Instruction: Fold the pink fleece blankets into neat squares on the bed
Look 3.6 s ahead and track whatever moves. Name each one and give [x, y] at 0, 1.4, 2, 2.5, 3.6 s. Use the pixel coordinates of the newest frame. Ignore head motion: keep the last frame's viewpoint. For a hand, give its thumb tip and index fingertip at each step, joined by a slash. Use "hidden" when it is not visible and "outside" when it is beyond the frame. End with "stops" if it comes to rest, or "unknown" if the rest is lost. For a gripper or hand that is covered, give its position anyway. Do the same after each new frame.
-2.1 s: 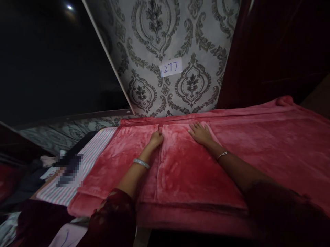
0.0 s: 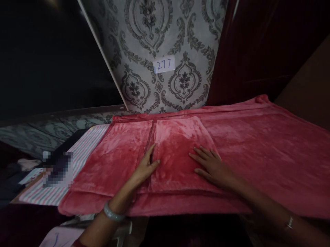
left hand: [158, 159]/[155, 143] [180, 132]/[173, 123] [180, 134]/[174, 126] [157, 133]/[156, 131] [162, 135]/[162, 126]
right hand: [194, 166]/[188, 153] [194, 117]/[194, 117] [190, 124]/[195, 122] [192, 118]/[192, 121] [200, 135]/[201, 124]

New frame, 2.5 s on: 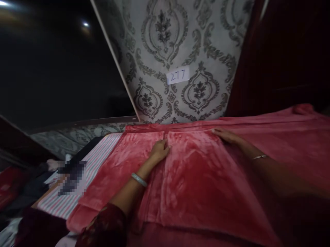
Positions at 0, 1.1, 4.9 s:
folded pink fleece blanket: [168, 175] [171, 170] [184, 178]
left hand: [169, 146]/[168, 143] [175, 148]/[175, 138] [184, 148]/[178, 151]
right hand: [209, 131]/[209, 133] [220, 151]/[222, 138] [246, 150]/[238, 155]

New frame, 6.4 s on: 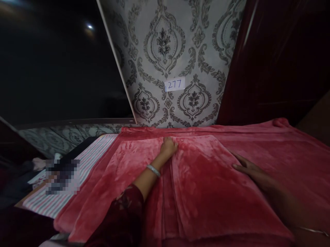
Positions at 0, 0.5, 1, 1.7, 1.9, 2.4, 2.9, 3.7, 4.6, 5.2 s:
folded pink fleece blanket: [176, 184] [173, 184] [172, 183] [172, 182] [174, 181] [173, 180] [173, 180] [173, 180] [149, 184] [128, 186]
left hand: [177, 144]/[173, 142] [172, 141]/[174, 140] [173, 137]/[171, 136] [171, 138]/[171, 137] [182, 141]/[183, 140] [170, 156]/[179, 156] [168, 157]/[174, 159] [201, 217]/[209, 186] unknown

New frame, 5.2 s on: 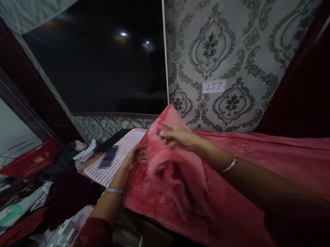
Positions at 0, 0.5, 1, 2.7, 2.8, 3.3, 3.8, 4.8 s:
folded pink fleece blanket: [170, 172] [168, 173] [174, 168] [264, 187] [286, 187] [237, 158] [232, 170] [231, 171]
left hand: [143, 144]/[149, 146] [148, 153]/[146, 152] [153, 146]/[153, 146] [197, 150]/[189, 134] [195, 146]/[188, 129] [190, 152]/[183, 141] [182, 167]/[174, 166] [171, 179]/[180, 167]
right hand: [159, 135]/[159, 124] [203, 158]/[203, 155] [197, 159]/[192, 155] unknown

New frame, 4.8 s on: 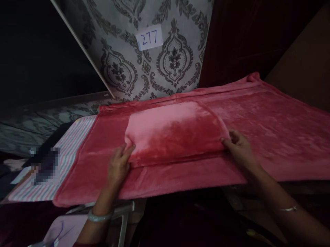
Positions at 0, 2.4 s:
folded pink fleece blanket: [174, 133] [168, 134]
left hand: [125, 162]/[133, 147] [132, 115]/[128, 110]

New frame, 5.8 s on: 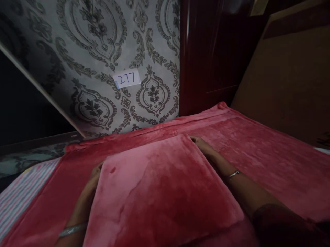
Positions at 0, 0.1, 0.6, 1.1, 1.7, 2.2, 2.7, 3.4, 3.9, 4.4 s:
folded pink fleece blanket: [160, 191] [160, 190] [159, 189] [161, 191] [158, 189] [158, 193] [158, 194] [162, 201] [164, 194] [161, 184]
left hand: [118, 165]/[116, 163] [117, 164]/[113, 164] [107, 158]/[108, 162] [110, 160]/[111, 161] [109, 160]/[109, 162] [110, 190]/[107, 190] [99, 214]/[102, 210] outside outside/[95, 239] [88, 178]/[91, 167]
right hand: [183, 142]/[180, 142] [183, 141]/[182, 140] [189, 136]/[187, 139] [187, 139]/[190, 141] [187, 139]/[192, 143] [197, 152]/[200, 157] [221, 178]/[216, 178] [236, 216]/[231, 206] [230, 212]/[226, 183] [203, 142]/[201, 140]

